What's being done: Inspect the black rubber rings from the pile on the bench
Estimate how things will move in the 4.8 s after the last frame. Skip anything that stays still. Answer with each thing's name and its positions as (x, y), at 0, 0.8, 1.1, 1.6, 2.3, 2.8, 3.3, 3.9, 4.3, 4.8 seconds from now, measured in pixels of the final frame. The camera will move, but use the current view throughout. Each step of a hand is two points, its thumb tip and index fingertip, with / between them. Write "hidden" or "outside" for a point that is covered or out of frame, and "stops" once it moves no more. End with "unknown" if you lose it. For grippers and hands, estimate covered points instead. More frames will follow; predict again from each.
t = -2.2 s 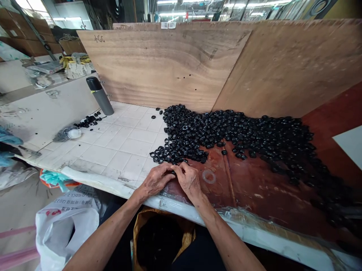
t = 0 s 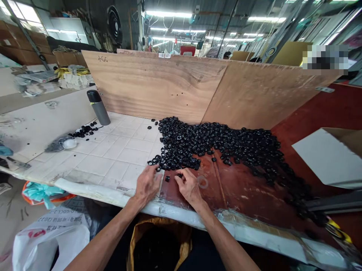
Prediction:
black rubber ring: (167, 178) (165, 189) (166, 187) (173, 186) (175, 180) (170, 180) stops
left hand: (160, 173)/(159, 164) (165, 192)/(163, 189) (168, 187)/(170, 186) (170, 183)/(174, 181) (169, 187)/(173, 184) (172, 184)/(170, 176) stops
right hand: (177, 176)/(175, 174) (179, 177)/(180, 178) (179, 176)/(179, 175) (177, 190)/(178, 188) (177, 182)/(175, 176) (178, 179)/(176, 175) (175, 181)/(174, 178) (174, 178)/(172, 181) stops

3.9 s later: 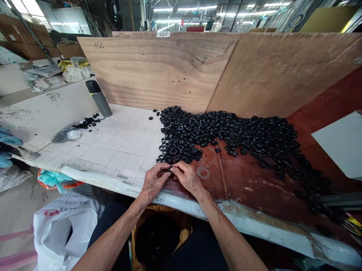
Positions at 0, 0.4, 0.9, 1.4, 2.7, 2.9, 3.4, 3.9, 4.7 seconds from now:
right hand: (172, 168)/(170, 171) (172, 169)/(170, 169) (171, 168)/(170, 168) (173, 169)/(170, 167) (172, 164)/(174, 176) (173, 163)/(174, 171) (172, 167)/(172, 171) (172, 168)/(172, 164) (171, 167)/(169, 164)

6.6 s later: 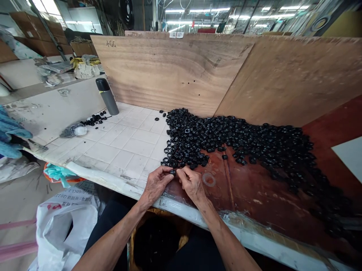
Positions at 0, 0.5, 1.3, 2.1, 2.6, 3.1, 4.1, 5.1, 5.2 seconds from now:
black rubber ring: hidden hidden hidden (170, 175) (170, 178) (179, 178) stops
left hand: (173, 175)/(173, 170) (169, 179)/(170, 175) (167, 173)/(169, 170) (170, 178)/(174, 172) (172, 180)/(174, 177) (178, 182)/(177, 176) stops
right hand: (178, 171)/(178, 178) (171, 178)/(170, 178) (188, 175)/(184, 174) (187, 177)/(187, 176) (183, 181)/(181, 177) (182, 180)/(182, 175) (182, 180)/(179, 177) (180, 182)/(177, 182) (180, 182)/(180, 189)

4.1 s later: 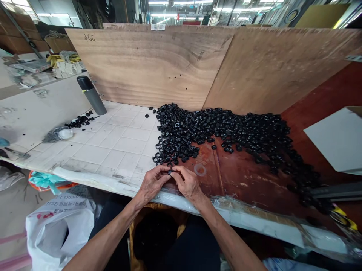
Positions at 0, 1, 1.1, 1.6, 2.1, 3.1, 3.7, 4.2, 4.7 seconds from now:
left hand: (170, 176)/(170, 170) (170, 175)/(170, 170) (169, 174)/(169, 169) (170, 176)/(170, 171) (169, 178)/(170, 174) (168, 170)/(170, 166) (165, 172)/(166, 165) (165, 172)/(163, 166) (165, 173)/(166, 167)
right hand: (173, 174)/(171, 171) (172, 175)/(170, 176) (172, 175)/(173, 182) (174, 174)/(172, 178) (173, 177)/(171, 177) (179, 165)/(176, 162) (171, 167)/(166, 162) (170, 169)/(165, 165) (169, 169)/(167, 167)

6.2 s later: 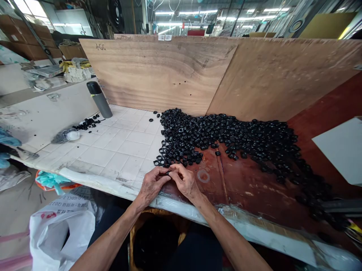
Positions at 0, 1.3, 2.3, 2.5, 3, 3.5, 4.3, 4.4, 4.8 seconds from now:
black rubber ring: (169, 172) (168, 172) (169, 173) (167, 177) (162, 195) (157, 205) hidden hidden hidden
left hand: (169, 177)/(170, 173) (168, 175)/(168, 171) (169, 177)/(170, 174) (167, 180)/(168, 177) (160, 199)/(164, 197) (155, 209)/(159, 204) (162, 172)/(164, 173) (163, 173)/(165, 172) (166, 171)/(166, 167)
right hand: (171, 173)/(169, 169) (170, 175)/(171, 180) (172, 175)/(170, 177) (170, 180)/(168, 178) (163, 200)/(164, 200) (158, 207)/(160, 209) (176, 172)/(174, 167) (176, 172)/(173, 166) (173, 169)/(175, 169)

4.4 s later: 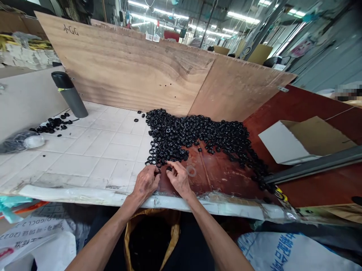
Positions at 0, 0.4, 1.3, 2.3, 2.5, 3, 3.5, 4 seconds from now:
black rubber ring: (169, 168) (167, 167) (162, 172) stops
right hand: (170, 171)/(166, 166) (169, 169)/(170, 168) (165, 170)/(165, 175) (165, 173)/(162, 170) (164, 170)/(164, 175) (165, 170)/(165, 177) (167, 169)/(165, 175) (166, 172)/(165, 171)

